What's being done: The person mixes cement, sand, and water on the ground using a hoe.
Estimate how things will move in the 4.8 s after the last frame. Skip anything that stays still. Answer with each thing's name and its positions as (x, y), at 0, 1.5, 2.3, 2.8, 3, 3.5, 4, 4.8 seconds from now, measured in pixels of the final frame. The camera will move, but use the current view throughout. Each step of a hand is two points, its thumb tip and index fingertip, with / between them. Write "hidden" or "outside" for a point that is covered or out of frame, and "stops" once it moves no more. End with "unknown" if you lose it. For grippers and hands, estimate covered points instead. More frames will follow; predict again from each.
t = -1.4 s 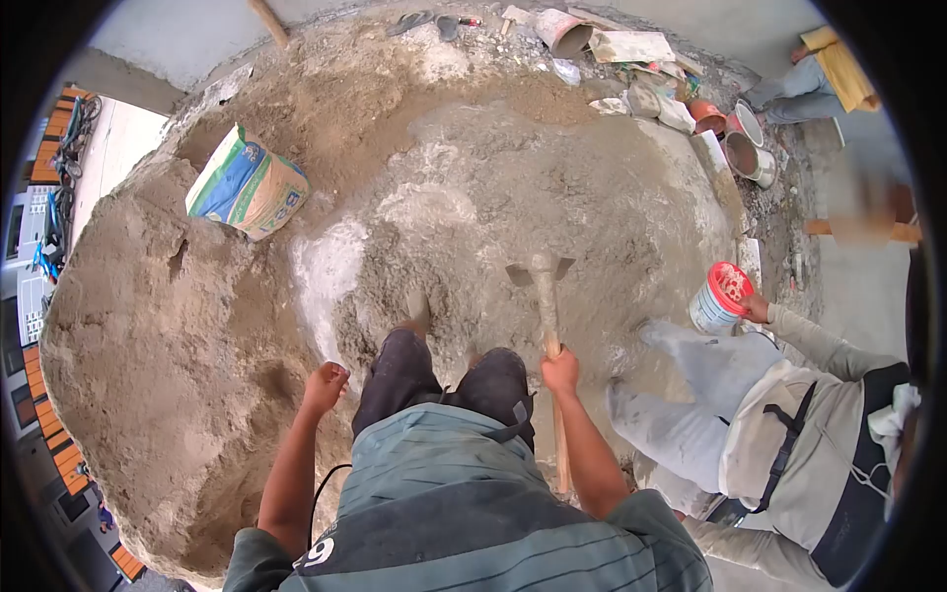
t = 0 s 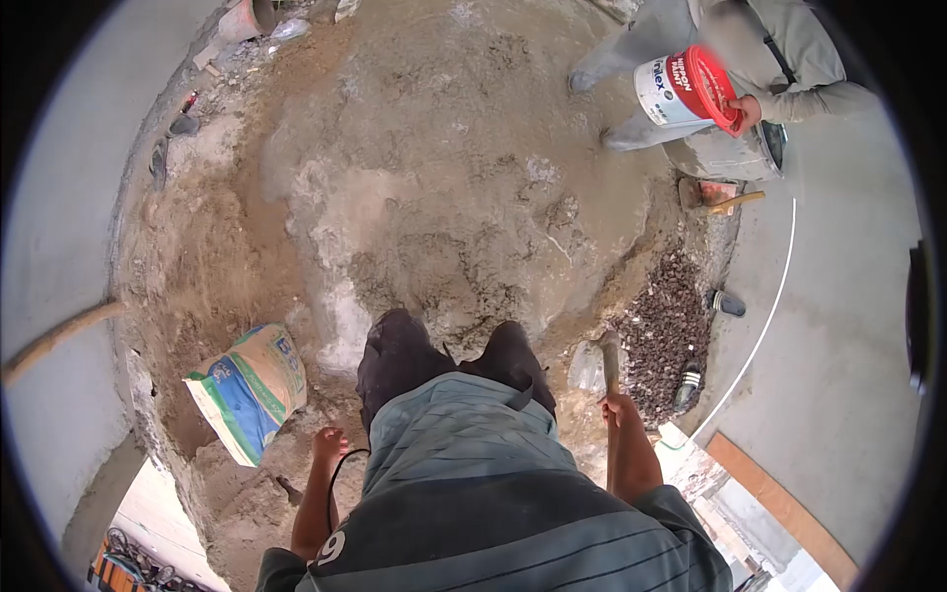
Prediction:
wooden-handled hoe: (611, 388) (578, 352) hidden hidden hidden hidden (495, 382) (498, 402)
left hand: (340, 426)/(340, 428) (359, 172)/(354, 176) (340, 167)/(334, 171) (340, 224)/(336, 228) (327, 220)/(324, 224) (341, 191)/(337, 194) (327, 194)/(324, 197) (357, 186)/(353, 189)
right hand: (596, 403)/(602, 404) (570, 367)/(574, 370) (541, 367)/(546, 371) (516, 397)/(520, 402) (508, 398)/(513, 403) (490, 406)/(495, 411) (469, 404)/(475, 409) (474, 412)/(477, 419)

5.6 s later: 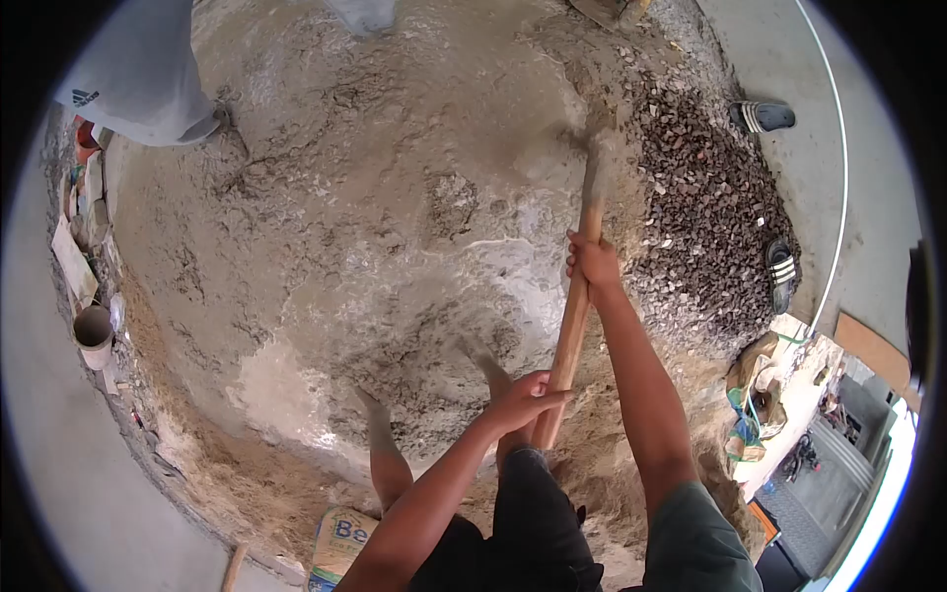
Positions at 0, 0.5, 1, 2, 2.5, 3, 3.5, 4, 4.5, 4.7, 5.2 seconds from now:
wooden-handled hoe: (584, 274) (442, 301) (496, 270) (374, 288) (453, 366) (481, 307) (392, 414) (471, 268) (393, 413) (411, 338) (364, 405)
left hand: (559, 387)/(552, 379) (442, 420)/(437, 421) (454, 359)/(447, 350) (365, 394)/(359, 387) (480, 500)/(466, 496) (441, 393)/(436, 383) (351, 523)/(345, 518) (439, 360)/(436, 353) (386, 521)/(377, 515) (373, 449)/(364, 440) (365, 522)/(357, 512)
right hand: (570, 235)/(575, 243) (432, 287)/(438, 291) (502, 232)/(505, 238) (373, 251)/(376, 256) (437, 366)/(445, 367) (492, 271)/(492, 275) (373, 418)/(376, 422) (481, 234)/(478, 241) (376, 417)/(381, 420) (392, 328)/(399, 331) (353, 402)/(357, 404)

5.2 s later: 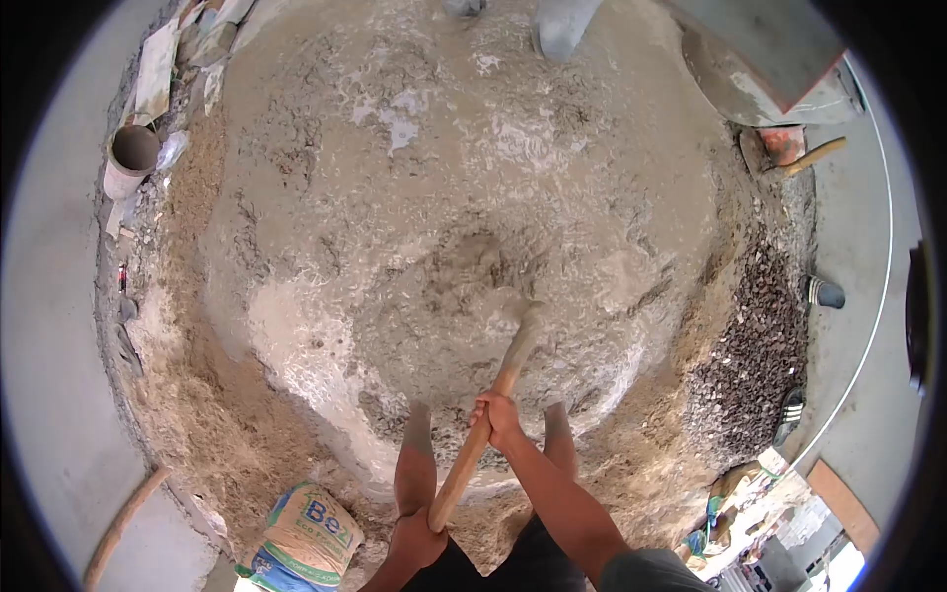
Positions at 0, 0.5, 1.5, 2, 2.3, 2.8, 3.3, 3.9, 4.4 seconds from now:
wooden-handled hoe: (496, 400) (697, 468) (601, 421) hidden hidden hidden (383, 4) outside hidden
left hand: (436, 527)/(425, 514) (271, 553)/(270, 525) (154, 448)/(162, 450) unknown
right hand: (480, 393)/(484, 397) (683, 426)/(688, 439) (585, 470)/(594, 472) unknown

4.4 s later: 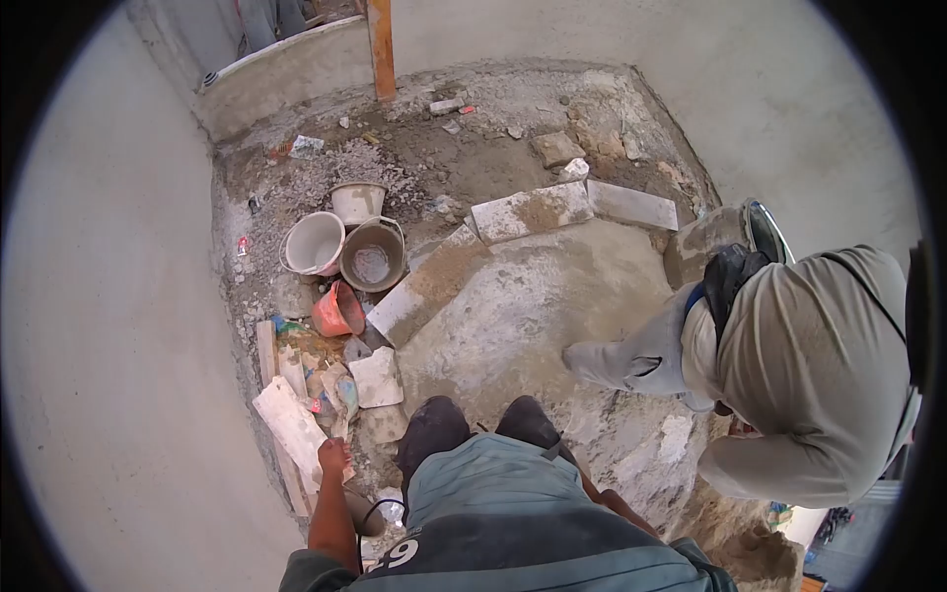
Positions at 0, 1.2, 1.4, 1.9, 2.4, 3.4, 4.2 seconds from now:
wooden-handled hoe: (583, 480) (511, 531) (509, 533) (520, 526) (558, 521) (547, 493) (534, 482)
left hand: (343, 439)/(343, 439) (442, 364)/(440, 364) (465, 366)/(461, 366) (457, 380)/(453, 383) (483, 390)/(477, 388) (432, 325)/(430, 327) (459, 292)/(455, 293)
right hand: (582, 507)/(590, 509) (492, 543)/(492, 548) (490, 544)/(489, 552) (503, 537)/(501, 542) (548, 529)/(542, 534) (532, 497)/(530, 505) (521, 487)/(521, 494)

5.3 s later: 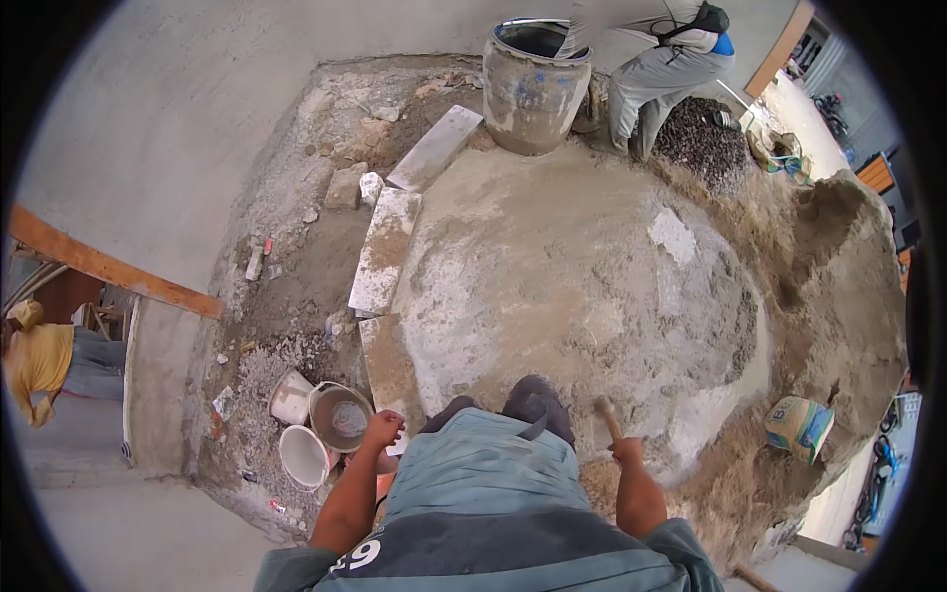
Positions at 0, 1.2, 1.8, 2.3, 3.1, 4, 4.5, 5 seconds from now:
wooden-handled hoe: (616, 432) (625, 425) (626, 424) (625, 423) (620, 425) (625, 421) (623, 419) (613, 371)
left hand: (402, 419)/(400, 420) (422, 406)/(419, 410) (413, 418)/(412, 418) (412, 416)/(412, 418) (402, 419)/(402, 419) (406, 415)/(405, 419) (416, 357)/(415, 361) (428, 247)/(427, 252)
right hand: (610, 445)/(616, 452) (617, 439)/(625, 439) (619, 435)/(625, 441) (620, 436)/(626, 440) (617, 440)/(625, 443) (625, 439)/(633, 445) (620, 442)/(626, 446) (611, 389)/(615, 391)

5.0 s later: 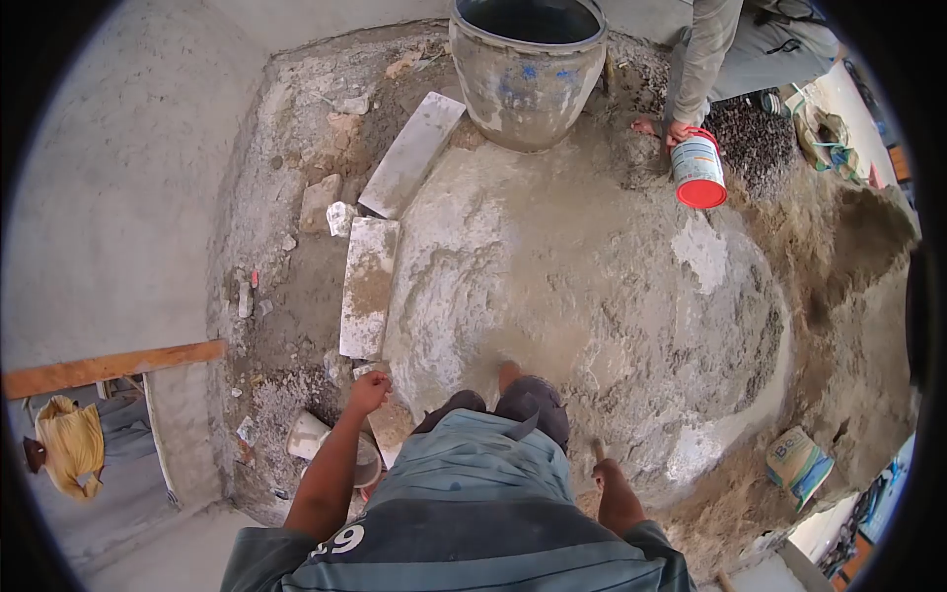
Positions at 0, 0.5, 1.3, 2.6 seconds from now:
wooden-handled hoe: (599, 459) (621, 393) (614, 373) (619, 373)
left hand: (387, 381)/(388, 383) (383, 327)/(382, 333) (390, 320)/(388, 324) (426, 263)/(425, 265)
right hand: (593, 479)/(596, 482) (616, 417)/(622, 422) (612, 393)/(615, 398) (613, 391)/(619, 394)

